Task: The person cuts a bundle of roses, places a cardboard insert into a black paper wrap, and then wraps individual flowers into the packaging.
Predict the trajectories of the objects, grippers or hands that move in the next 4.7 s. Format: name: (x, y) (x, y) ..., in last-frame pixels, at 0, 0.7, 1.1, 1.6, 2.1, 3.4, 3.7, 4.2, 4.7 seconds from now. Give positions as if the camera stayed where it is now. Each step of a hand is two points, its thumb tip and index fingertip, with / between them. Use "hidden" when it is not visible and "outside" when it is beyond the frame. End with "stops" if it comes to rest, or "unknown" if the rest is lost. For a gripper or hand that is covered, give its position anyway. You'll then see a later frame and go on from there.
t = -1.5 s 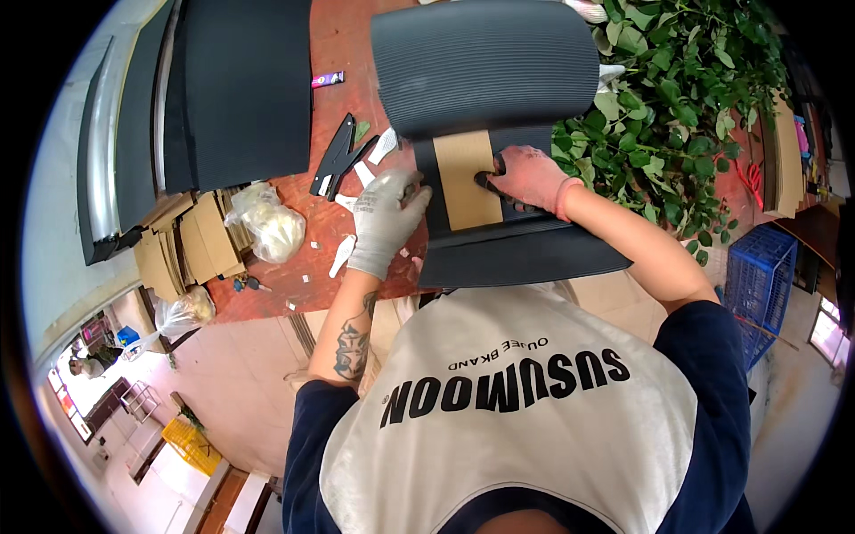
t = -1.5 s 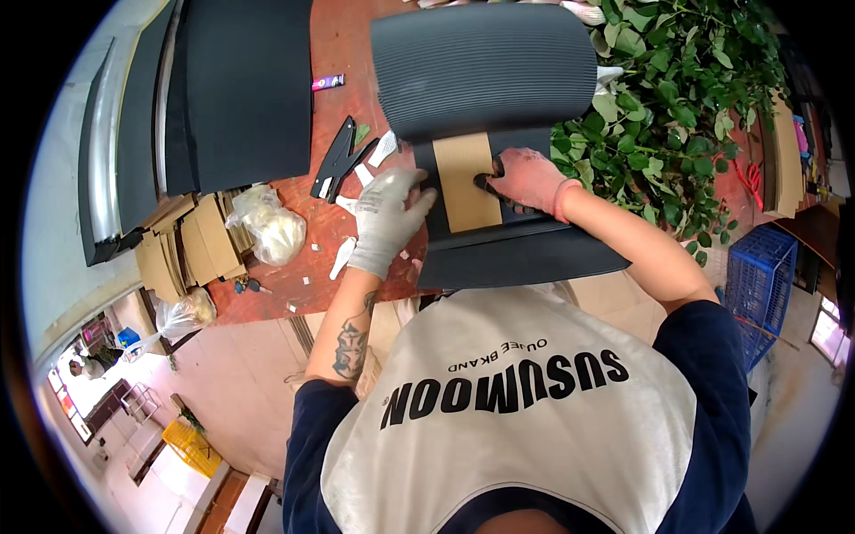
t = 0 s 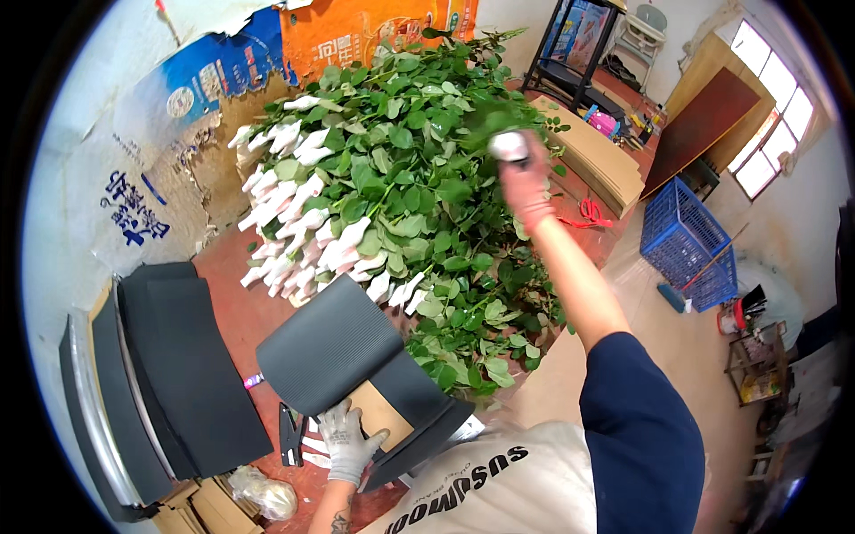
bunch of leafy roses with white-netted buds: (505, 133) (478, 278) (485, 261) (475, 280) (680, 153) (696, 113) (624, 118) (722, 101) (703, 133)
right hand: (503, 148)/(505, 138) (462, 301)/(447, 297) (466, 272)/(450, 266) (443, 290)/(425, 274) (721, 161)/(724, 139) unknown

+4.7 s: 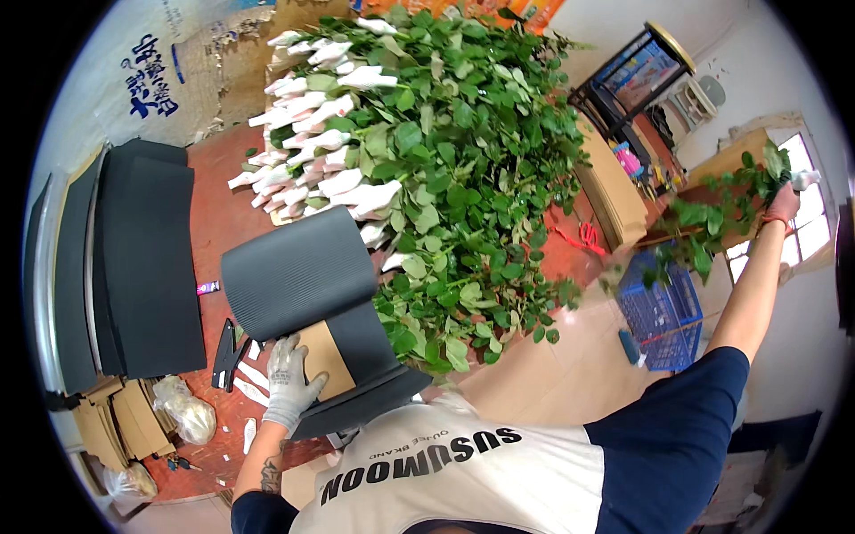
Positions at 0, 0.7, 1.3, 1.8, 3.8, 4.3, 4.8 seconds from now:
bunch of leafy roses with white-netted buds: (721, 207) (542, 13) (477, 31) (480, 68) (741, 180) hidden hidden
single rose with white-netted bud: hidden hidden hidden hidden (473, 230) (473, 230) (487, 181)
left hand: (324, 381)/(306, 353) (326, 378)/(307, 352) (330, 383)/(310, 358) (323, 380)/(302, 354) (321, 372)/(306, 345) (499, 230)/(482, 160) (507, 168)/(495, 158)
right hand: (786, 174)/(786, 176) outside (424, 15)/(417, 7) (436, 54)/(426, 51) (807, 166)/(810, 159) unknown

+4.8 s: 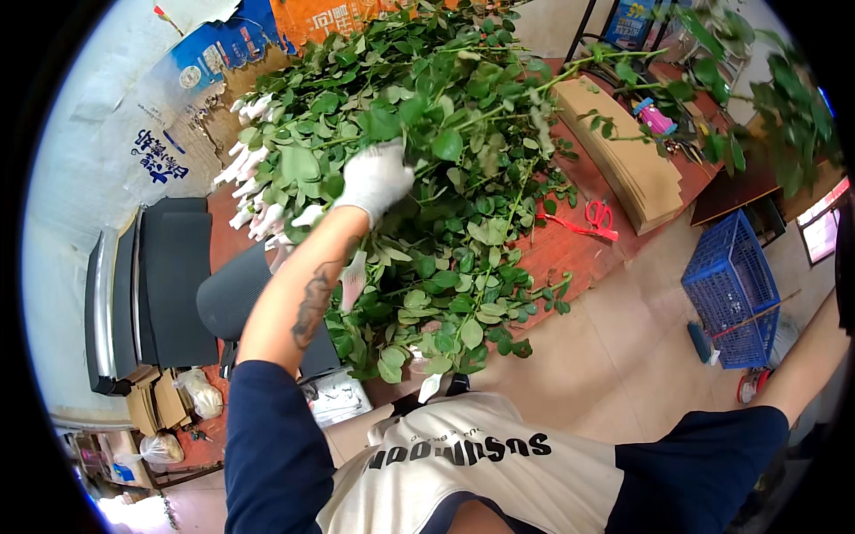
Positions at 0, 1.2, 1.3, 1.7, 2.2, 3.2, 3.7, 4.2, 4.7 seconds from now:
bunch of leafy roses with white-netted buds: hidden (528, 78) (417, 99) (311, 135) (406, 58) hidden hidden (717, 80) (779, 167)
small bunch of leafy roses with white-netted buds: hidden hidden hidden hidden hidden (453, 300) (408, 265) (387, 99) outside
single rose with white-netted bud: (394, 180) (317, 144) (303, 149) hidden hidden hidden hidden hidden hidden
left hand: (401, 162)/(394, 154) (334, 119)/(349, 129) (320, 156)/(336, 144) (324, 155)/(344, 147) (376, 57)/(401, 56) (468, 311)/(456, 306) (433, 236)/(438, 260) (352, 120)/(361, 95) outside

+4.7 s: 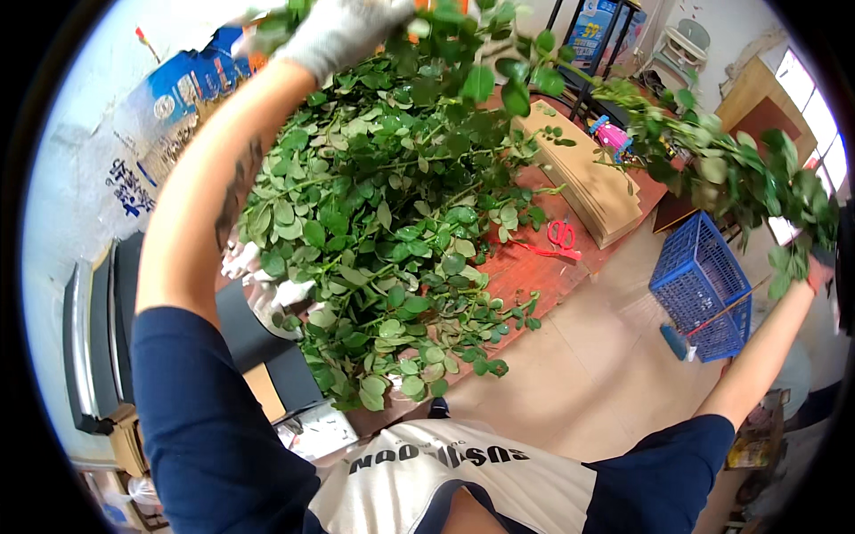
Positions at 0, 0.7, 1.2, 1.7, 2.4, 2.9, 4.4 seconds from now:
bunch of leafy roses with white-netted buds: (735, 167) (723, 245) (733, 255) (721, 274) (709, 314) (760, 347) (580, 202)
small bunch of leafy roses with white-netted buds: (421, 33) (481, 81) (405, 58) (399, 80) (374, 126) (408, 68) (475, 97)
left hand: (382, 25)/(394, 14) (464, 69)/(476, 65) (365, 49)/(381, 33) (339, 74)/(361, 59) (308, 116)/(317, 105) (349, 48)/(361, 32) (470, 87)/(478, 83)
right hand: (811, 212)/(827, 201) (770, 255)/(784, 239) (790, 288)/(798, 276) (775, 298)/(785, 286) (776, 326)/(793, 317) (798, 367)/(809, 366) (640, 206)/(634, 186)

